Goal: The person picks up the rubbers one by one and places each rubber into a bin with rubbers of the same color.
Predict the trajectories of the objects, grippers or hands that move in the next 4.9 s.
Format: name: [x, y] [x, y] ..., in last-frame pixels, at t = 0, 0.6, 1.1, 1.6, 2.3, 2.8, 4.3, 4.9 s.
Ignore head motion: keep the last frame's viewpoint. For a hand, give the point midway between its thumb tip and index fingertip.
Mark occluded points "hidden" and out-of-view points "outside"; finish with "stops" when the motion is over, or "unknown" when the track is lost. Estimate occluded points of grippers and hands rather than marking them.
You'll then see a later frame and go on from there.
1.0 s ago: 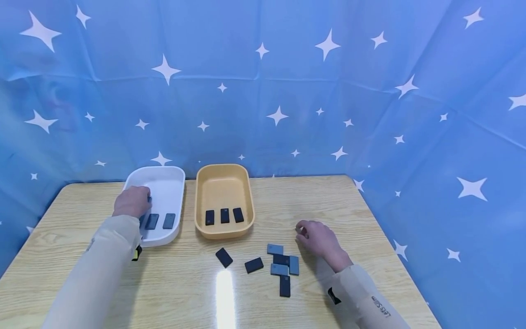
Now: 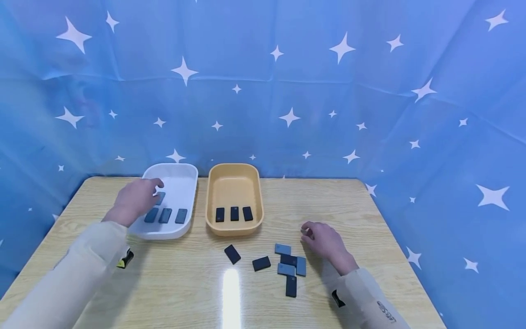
left hand: [168, 193] [194, 214] [212, 236] [215, 252] [208, 257] stops
right hand: [309, 234] [304, 233] [302, 234] [293, 235] [272, 245] [253, 251] [234, 256] [235, 259]

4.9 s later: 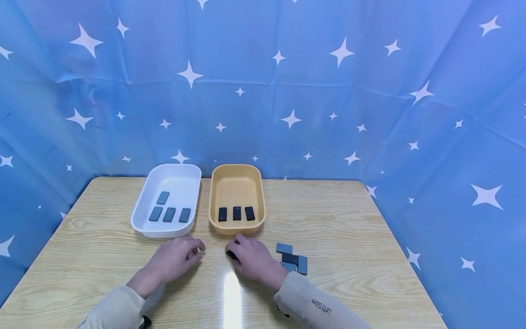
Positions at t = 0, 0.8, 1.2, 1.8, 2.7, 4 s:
black rubber: [233, 254] [234, 254] [236, 252] [237, 239] [230, 224] [226, 194]
right hand: [237, 257] [239, 257] [238, 252] [240, 238] [235, 223] [229, 197]

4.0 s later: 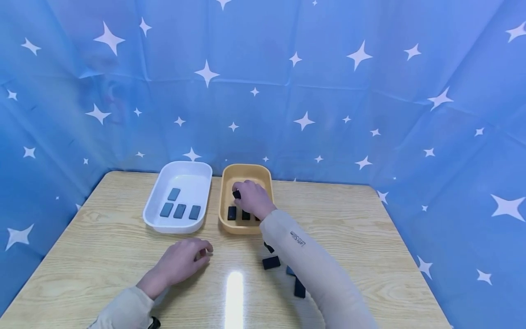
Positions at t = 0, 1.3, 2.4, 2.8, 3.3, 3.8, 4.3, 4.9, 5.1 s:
left hand: [217, 256] [216, 257] [216, 258] [222, 258] [229, 258] [235, 256] [242, 258] [255, 258] [262, 259]
right hand: [240, 196] [235, 197] [241, 189] [248, 188] [261, 198] [279, 210] [295, 224] [312, 236] [316, 237]

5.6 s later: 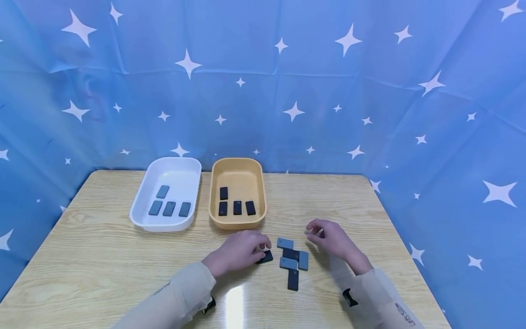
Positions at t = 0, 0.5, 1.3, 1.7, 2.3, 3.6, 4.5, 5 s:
blue-gray rubber: [285, 243] [285, 243] [288, 245] [287, 245] [283, 242] [265, 247] [236, 233] [214, 225]
left hand: [275, 252] [287, 245] [296, 247] [294, 247] [292, 245] [274, 251] [247, 236] [225, 228]

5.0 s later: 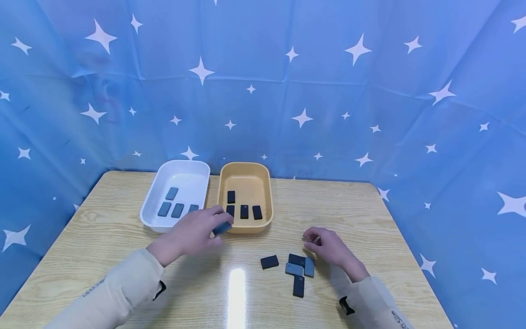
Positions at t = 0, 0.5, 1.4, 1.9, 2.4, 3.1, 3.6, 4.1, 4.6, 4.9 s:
blue-gray rubber: [222, 228] [199, 215] [180, 196] [180, 190] [182, 189] [186, 191] stops
left hand: [232, 231] [212, 217] [191, 198] [190, 192] [190, 193] [193, 194] [194, 193] [189, 186] [195, 196] [202, 203]

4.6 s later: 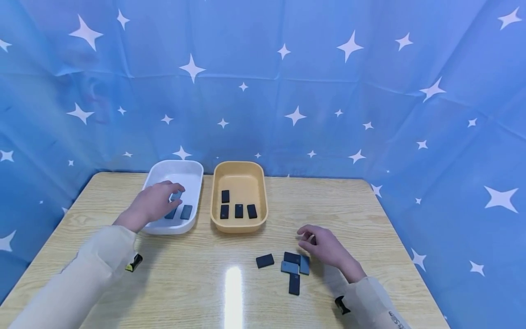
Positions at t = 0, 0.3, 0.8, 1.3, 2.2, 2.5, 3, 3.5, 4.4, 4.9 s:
black rubber: [265, 260] [265, 260] [265, 260] [265, 260] [265, 260] [265, 260] [264, 260] [263, 261] [263, 252] [263, 239]
left hand: [188, 196] [195, 204] [207, 223] [210, 241] [213, 253] [213, 254] [214, 254] stops
right hand: [305, 239] [301, 240] [291, 244] [279, 250] [266, 262] [265, 263] [265, 263] [265, 263] [266, 253] [265, 239]

